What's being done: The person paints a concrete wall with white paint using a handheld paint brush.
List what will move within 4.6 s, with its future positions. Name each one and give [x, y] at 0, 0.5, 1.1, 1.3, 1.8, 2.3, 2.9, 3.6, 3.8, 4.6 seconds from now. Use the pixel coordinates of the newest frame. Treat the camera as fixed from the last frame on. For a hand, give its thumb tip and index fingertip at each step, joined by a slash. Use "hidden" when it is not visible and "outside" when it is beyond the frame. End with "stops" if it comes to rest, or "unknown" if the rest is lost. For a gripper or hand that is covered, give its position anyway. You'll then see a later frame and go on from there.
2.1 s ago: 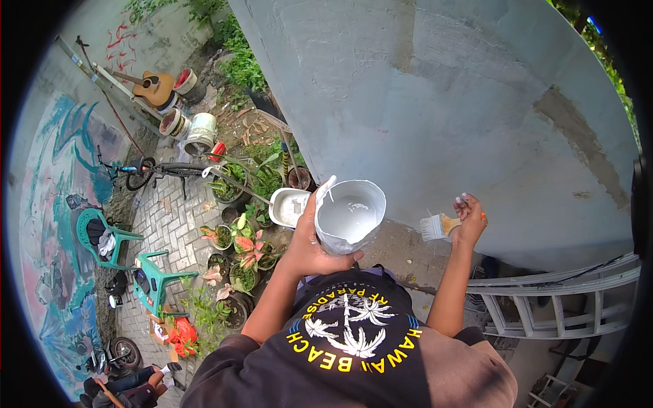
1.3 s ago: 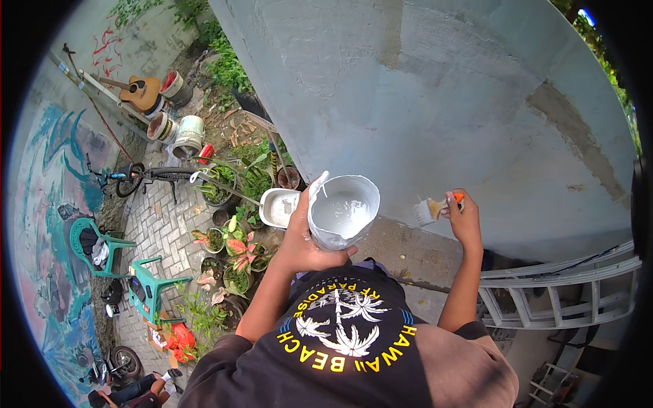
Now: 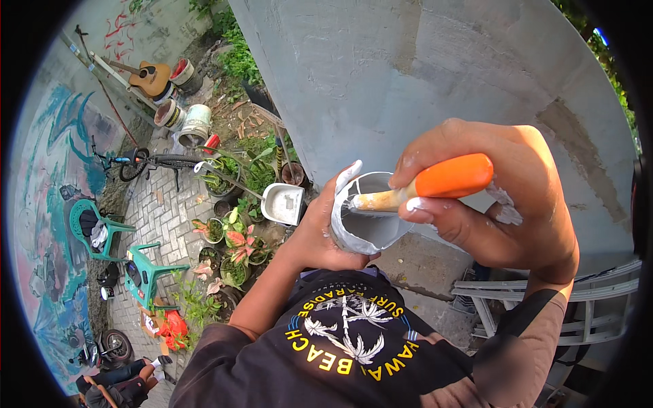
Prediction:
plastic paint cup: [369, 214] [372, 212] [371, 197] [376, 193] [380, 188] [384, 184] [340, 176] [230, 166] [214, 160] [205, 140]
orange-tipped paint brush: [410, 193] [409, 187] [447, 176] [458, 207] [470, 227] [480, 220] [440, 179] [287, 102] [281, 104] [256, 37]
left hand: [370, 258]/[356, 164] [370, 256]/[362, 166] [372, 251]/[359, 158] [375, 253]/[370, 160] [381, 252]/[381, 150] [384, 245]/[381, 143] [348, 225]/[323, 142] [245, 197]/[219, 146] [226, 189]/[207, 144] [214, 169]/[201, 123]
right hand: [415, 214]/[415, 173] [410, 209]/[407, 169] [433, 213]/[449, 153] [433, 254]/[462, 191] [453, 300]/[487, 264] [468, 295]/[502, 257] [521, 277]/[505, 189] [305, 113]/[297, 100] [291, 114]/[286, 107] [265, 60]/[248, 54]

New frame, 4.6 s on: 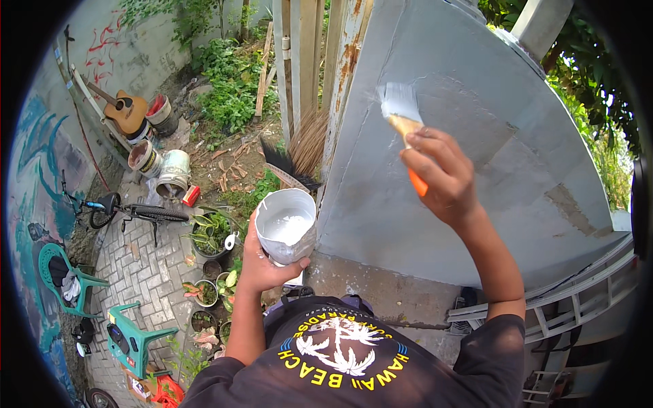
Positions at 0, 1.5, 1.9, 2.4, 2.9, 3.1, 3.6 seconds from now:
plastic paint cup: [286, 225] [299, 226] [303, 225] [297, 220] [303, 217] [301, 215] [304, 212]
orange-tipped paint brush: [408, 133] [352, 220] [384, 148] [354, 201] [396, 181] [427, 168] [366, 222]
left hand: [305, 262]/[273, 202] [313, 265]/[287, 199] [317, 263]/[292, 196] [313, 257]/[289, 194] [316, 255]/[293, 189] [314, 253]/[292, 190] [317, 249]/[295, 187]
right hand: [410, 160]/[406, 154] [355, 235]/[350, 229] [390, 175]/[384, 165] [355, 230]/[352, 227] [403, 203]/[400, 196] [423, 206]/[420, 200] [372, 234]/[368, 232]

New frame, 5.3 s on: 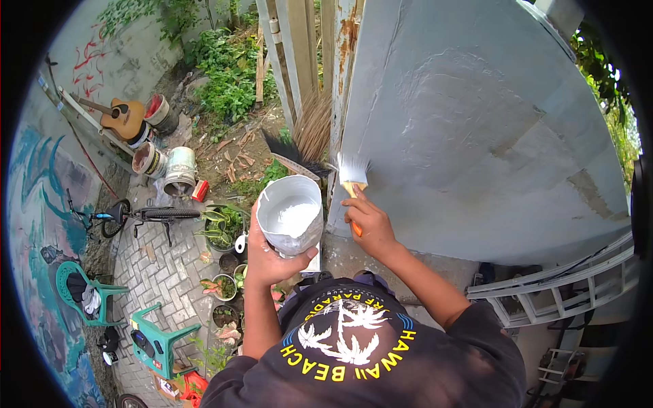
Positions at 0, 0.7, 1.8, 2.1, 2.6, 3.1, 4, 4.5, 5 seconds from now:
plastic paint cup: [290, 214] [291, 215] [292, 210] [293, 206] [301, 204] [300, 215] [314, 210] [320, 214] [315, 216]
orange-tipped paint brush: [354, 192] [378, 162] [370, 197] [464, 152] [371, 212] [394, 189] [379, 214] [496, 145] [405, 203]
left hand: [315, 252]/[279, 192] [315, 252]/[281, 193] [313, 249]/[284, 189] [314, 244]/[283, 186] [321, 244]/[291, 181] [318, 254]/[291, 192] [332, 250]/[307, 189] [340, 255]/[311, 190] [332, 256]/[306, 193]
right hand: [353, 220]/[353, 219] [386, 181]/[386, 182] [369, 203]/[370, 203] [459, 194]/[457, 198] [368, 224]/[368, 224] [394, 197]/[395, 198] [378, 222]/[377, 222] [486, 179]/[484, 183] [401, 221]/[401, 223]

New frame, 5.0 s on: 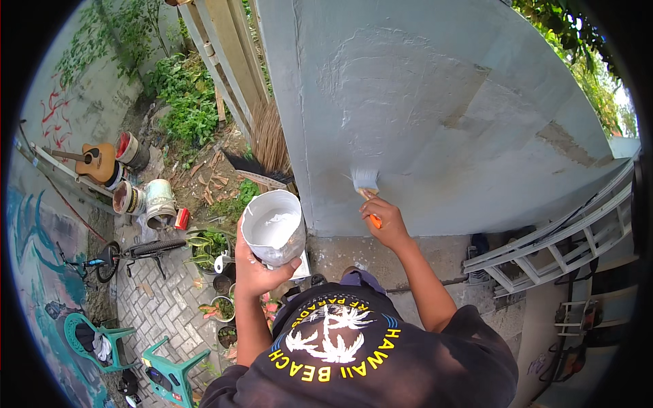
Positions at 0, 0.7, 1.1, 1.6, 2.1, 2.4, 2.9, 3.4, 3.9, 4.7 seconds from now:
orange-tipped paint brush: [368, 195] [409, 112] [385, 151] [446, 41] [370, 182] [405, 113] [414, 98] [410, 114] [397, 132] [457, 40]
right hand: [368, 214]/[368, 215] [410, 151]/[418, 158] [388, 169]/[389, 170] [456, 84]/[459, 97] [374, 202]/[376, 205] [415, 119]/[416, 122] [410, 140]/[419, 146] [421, 125]/[423, 129] [393, 166]/[398, 171] [457, 88]/[465, 98]

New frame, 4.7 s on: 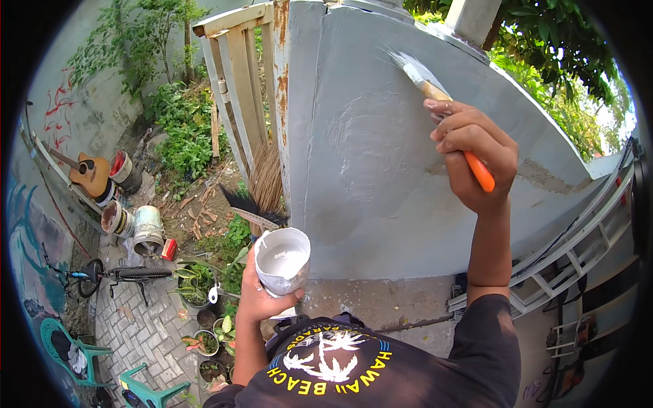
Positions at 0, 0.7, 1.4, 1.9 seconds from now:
orange-tipped paint brush: [441, 104] [382, 193] [374, 188] [400, 153]
right hand: [439, 141]/[445, 149] [380, 203]/[383, 203] [372, 216]/[369, 219] [387, 181]/[395, 182]

